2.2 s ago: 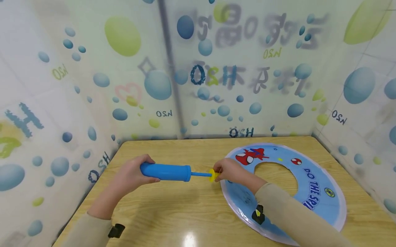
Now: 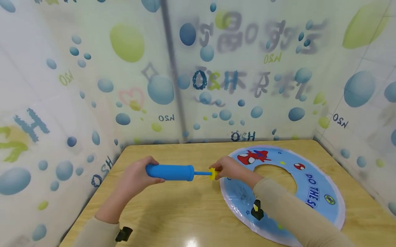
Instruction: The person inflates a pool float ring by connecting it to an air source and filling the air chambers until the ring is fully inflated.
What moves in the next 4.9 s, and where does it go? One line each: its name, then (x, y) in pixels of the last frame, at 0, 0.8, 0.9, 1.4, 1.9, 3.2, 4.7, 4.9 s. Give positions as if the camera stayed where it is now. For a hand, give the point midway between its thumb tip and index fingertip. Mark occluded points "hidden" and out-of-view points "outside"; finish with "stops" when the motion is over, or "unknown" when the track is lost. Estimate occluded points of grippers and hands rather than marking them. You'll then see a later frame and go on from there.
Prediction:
blue hand pump with yellow nozzle: (175, 173) (189, 176) (185, 174) (163, 173) (162, 171) (175, 173) (188, 175) (186, 173)
left hand: (158, 172) (171, 175) (168, 173) (146, 172) (144, 171) (157, 171) (172, 176) (169, 174)
right hand: (209, 173) (204, 179) (204, 179) (209, 178) (209, 177) (207, 178) (202, 176) (203, 175)

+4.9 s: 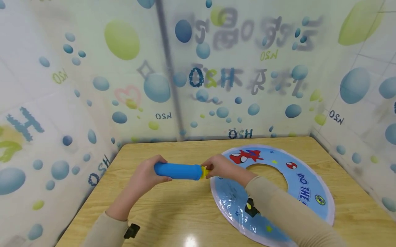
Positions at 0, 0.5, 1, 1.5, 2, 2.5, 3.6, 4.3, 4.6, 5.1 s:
blue hand pump with yellow nozzle: (183, 172) (164, 171) (153, 171) (170, 173) (184, 175) (175, 170) (171, 174) (182, 175) (170, 173) (150, 172)
blue Spider-Man swim ring: (270, 189) (275, 188) (277, 189) (275, 188) (271, 189) (272, 189) (276, 190) (272, 191) (274, 191) (278, 190)
left hand: (165, 172) (146, 171) (135, 172) (153, 174) (167, 175) (156, 170) (151, 174) (162, 175) (150, 173) (128, 171)

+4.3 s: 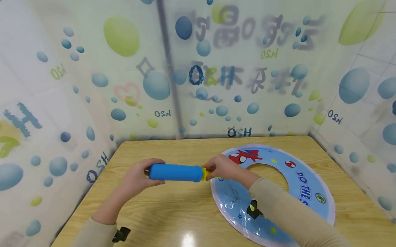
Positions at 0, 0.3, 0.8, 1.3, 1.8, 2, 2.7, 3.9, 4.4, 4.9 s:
blue hand pump with yellow nozzle: (181, 173) (169, 171) (149, 170) (165, 171) (181, 173) (180, 173) (158, 170) (181, 174) (172, 172) (157, 174)
left hand: (161, 172) (149, 170) (127, 169) (145, 171) (163, 173) (161, 172) (137, 169) (163, 174) (153, 171) (135, 173)

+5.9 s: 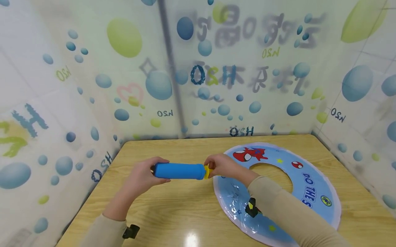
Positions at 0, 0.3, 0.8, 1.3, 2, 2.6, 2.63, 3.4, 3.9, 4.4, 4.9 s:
blue hand pump with yellow nozzle: (184, 172) (188, 170) (172, 169) (155, 169) (177, 168) (184, 169) (183, 169) (151, 169) (168, 167) (182, 170) (176, 167)
left hand: (166, 172) (170, 171) (152, 168) (133, 167) (159, 168) (165, 168) (164, 168) (129, 167) (149, 166) (163, 170) (157, 167)
right hand: (203, 172) (203, 172) (207, 172) (211, 170) (203, 169) (202, 169) (202, 169) (207, 168) (204, 167) (199, 170) (201, 169)

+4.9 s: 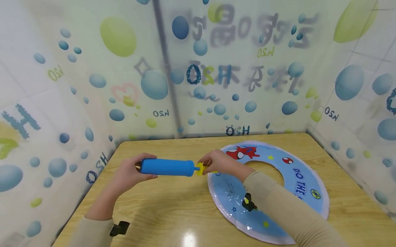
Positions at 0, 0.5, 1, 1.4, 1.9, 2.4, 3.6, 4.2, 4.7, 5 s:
blue hand pump with yellow nozzle: (173, 167) (153, 169) (150, 169) (167, 167) (179, 171) (163, 169) (163, 167) (182, 169) (173, 168) (162, 169)
blue Spider-Man swim ring: (266, 186) (270, 185) (272, 185) (269, 184) (266, 186) (267, 187) (272, 184) (269, 185) (272, 186) (274, 186)
left hand: (153, 167) (132, 168) (129, 168) (148, 167) (161, 171) (144, 168) (144, 167) (165, 168) (153, 167) (142, 168)

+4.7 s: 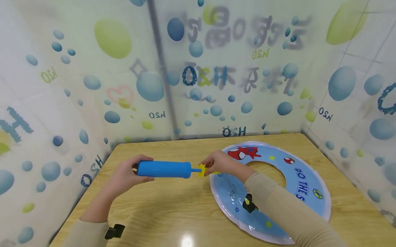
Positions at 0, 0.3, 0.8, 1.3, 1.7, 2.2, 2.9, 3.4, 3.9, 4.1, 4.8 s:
blue hand pump with yellow nozzle: (170, 169) (158, 171) (146, 172) (165, 170) (178, 171) (170, 170) (150, 171) (160, 168) (179, 168) (178, 169) (152, 171)
blue Spider-Man swim ring: (268, 186) (270, 186) (274, 186) (269, 186) (266, 187) (268, 189) (276, 188) (271, 186) (265, 187) (265, 187) (274, 187)
left hand: (149, 169) (138, 170) (126, 170) (146, 170) (159, 171) (151, 168) (129, 168) (141, 167) (160, 168) (160, 169) (131, 170)
right hand: (198, 170) (201, 171) (204, 170) (199, 170) (195, 171) (198, 172) (207, 172) (201, 169) (195, 169) (195, 170) (204, 170)

